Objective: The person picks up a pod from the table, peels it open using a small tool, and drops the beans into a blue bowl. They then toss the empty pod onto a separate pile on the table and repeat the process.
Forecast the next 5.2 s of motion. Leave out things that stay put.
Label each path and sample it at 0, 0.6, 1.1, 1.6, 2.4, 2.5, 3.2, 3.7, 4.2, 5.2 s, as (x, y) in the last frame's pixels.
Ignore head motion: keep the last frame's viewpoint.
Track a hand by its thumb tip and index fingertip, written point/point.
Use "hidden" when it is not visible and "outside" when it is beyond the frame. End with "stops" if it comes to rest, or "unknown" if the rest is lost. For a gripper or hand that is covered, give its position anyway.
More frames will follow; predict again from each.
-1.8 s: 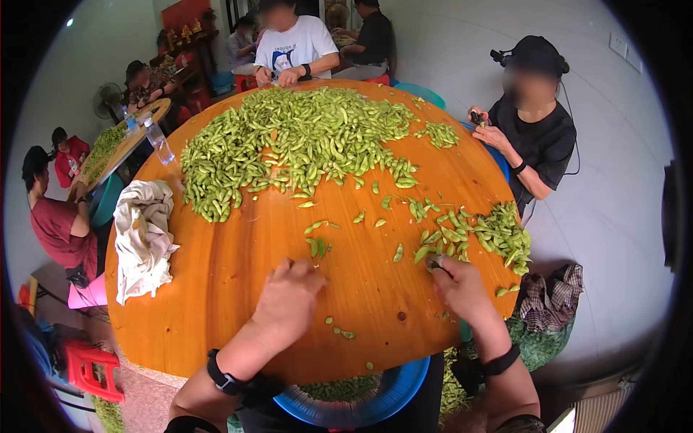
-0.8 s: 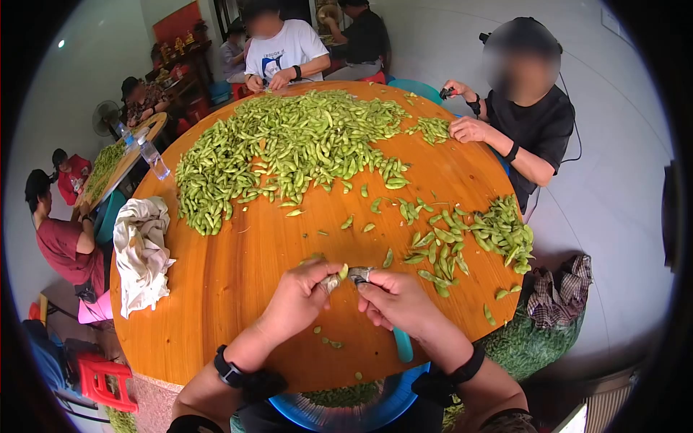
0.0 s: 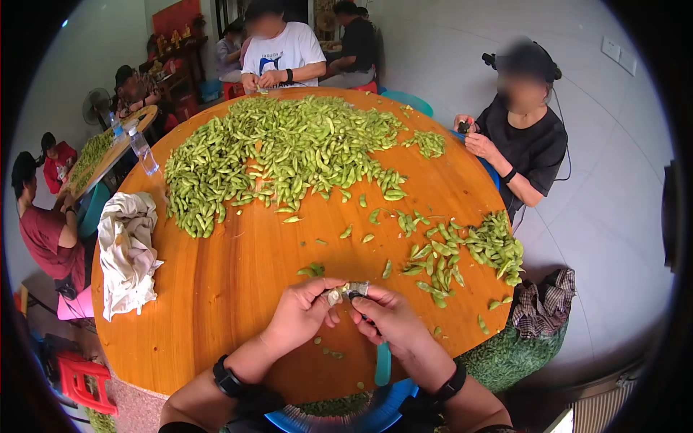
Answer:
small peeling tool with teal handle: (372, 329) (371, 320) (364, 326) (367, 325) (368, 325) (367, 326) (362, 329) (363, 318) (370, 331) (416, 317)
green soybean pod: (337, 293) (337, 277) (335, 278) (335, 279) (341, 278) (339, 279) (331, 283) (327, 274) (336, 291) (388, 273)
left hand: (332, 297)/(345, 286) (329, 299)/(338, 267) (326, 298)/(335, 267) (328, 294)/(339, 275) (330, 302)/(342, 276) (330, 299)/(339, 274) (333, 299)/(332, 277) (325, 289)/(332, 267) (331, 306)/(339, 275) (297, 278)/(314, 267)
right hand: (358, 299)/(350, 300) (351, 292)/(344, 296) (343, 298)/(336, 302) (347, 295)/(342, 298) (351, 297)/(344, 303) (346, 298)/(340, 302) (343, 298)/(337, 300) (340, 290)/(336, 290) (348, 301)/(343, 300) (400, 285)/(394, 284)

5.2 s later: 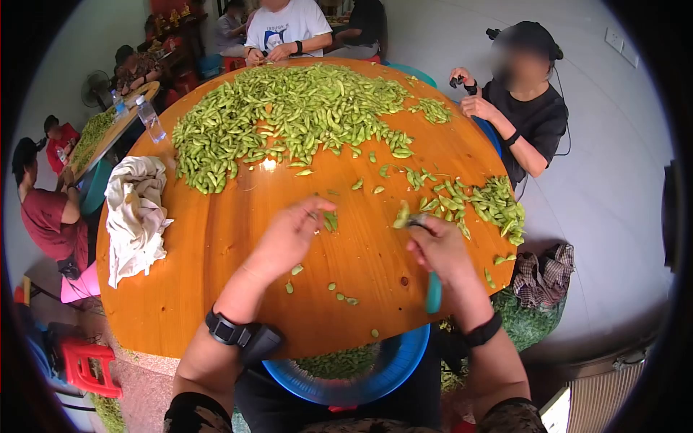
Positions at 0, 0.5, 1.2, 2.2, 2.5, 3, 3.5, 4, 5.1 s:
small peeling tool with teal handle: (428, 262) (406, 294) (443, 278) (439, 251) (407, 270) (397, 276) (393, 272) (399, 270) (413, 266)
green soybean pod: (320, 222) (320, 222) (320, 222) (347, 211) (369, 236) (363, 238) (360, 238) (364, 232) (375, 238)
left hand: (314, 221)/(330, 210) (328, 292)/(324, 267) (369, 349)/(386, 337) (347, 215)/(355, 209) (363, 242)/(377, 224) (359, 247)/(366, 225) (352, 246)/(361, 231) (355, 234)/(365, 225) (365, 243)/(370, 237)
right hand: (412, 230)/(406, 229) (377, 293)/(375, 283) (413, 274)/(419, 265) (415, 241)/(412, 229) (388, 242)/(375, 244) (374, 250)/(368, 256) (370, 242)/(362, 245) (377, 240)/(369, 242) (380, 248)/(387, 248)

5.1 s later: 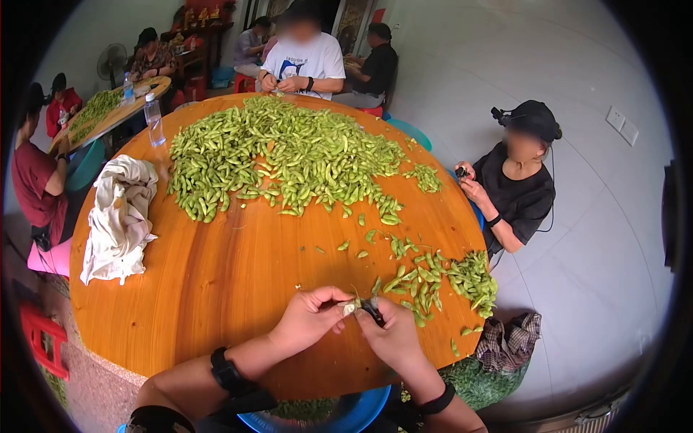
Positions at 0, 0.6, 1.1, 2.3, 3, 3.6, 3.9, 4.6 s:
small peeling tool with teal handle: (388, 333) (391, 340) (401, 320) (372, 336) (372, 327) (366, 335) (366, 342) (427, 334)
short green soybean pod: (343, 246) (343, 246) (343, 246) (341, 300) (342, 293) (341, 298) (342, 302) hidden
left hand: (346, 307)/(352, 302) (345, 311)/(349, 313) (345, 268)/(342, 263) (337, 306)/(345, 297) (337, 295)/(345, 288) (335, 302)/(346, 292) (336, 305)/(347, 296) (306, 263)/(315, 255)
right hand: (359, 313)/(365, 314) (360, 327)/(362, 332) (373, 317)/(373, 311) (354, 307)/(349, 315) (355, 298)/(349, 299) (352, 306)/(347, 309) (354, 310)/(348, 311) (408, 314)/(409, 316)

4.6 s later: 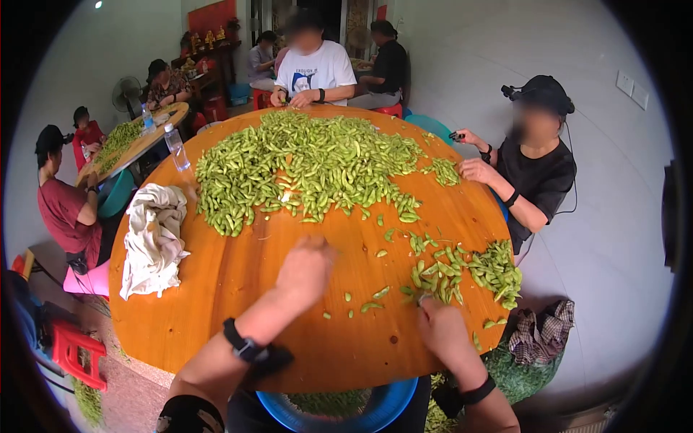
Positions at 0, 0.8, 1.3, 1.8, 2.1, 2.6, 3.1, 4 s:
small peeling tool with teal handle: (442, 328) (382, 339) (374, 350) (369, 350) (370, 349) (369, 349) (368, 349) (382, 346)
pale green soybean pod: (310, 220) (351, 305) (355, 312) (353, 310) (352, 307) (355, 310) (348, 307) (355, 305)
left hand: (323, 265)/(331, 258) (343, 309)/(357, 294) (344, 319)/(360, 303) (343, 318)/(355, 301) (339, 316)/(356, 299) (342, 317)/(354, 303) (339, 307)/(353, 301) (341, 304)/(353, 292)
right hand: (423, 309)/(424, 311) (368, 311)/(362, 319) (364, 316)/(359, 325) (359, 318)/(354, 326) (362, 317)/(355, 328) (359, 319)/(354, 324) (361, 313)/(354, 316) (369, 316)/(365, 317)

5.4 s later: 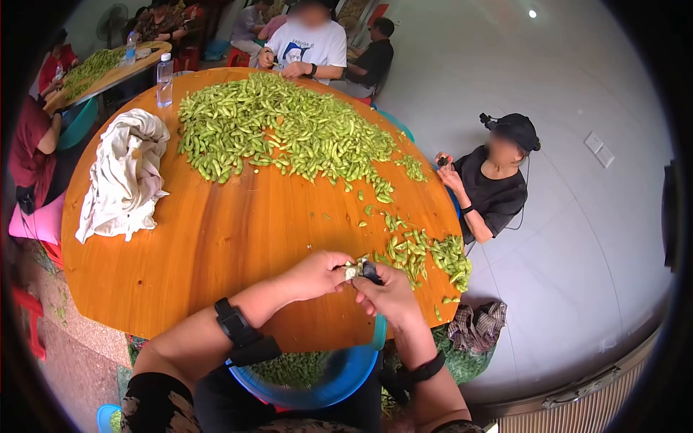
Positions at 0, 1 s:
small peeling tool with teal handle: (377, 303) (428, 287)
left hand: (353, 275)/(358, 278) (323, 238)/(325, 233)
right hand: (355, 279)/(356, 283) (417, 267)/(418, 265)

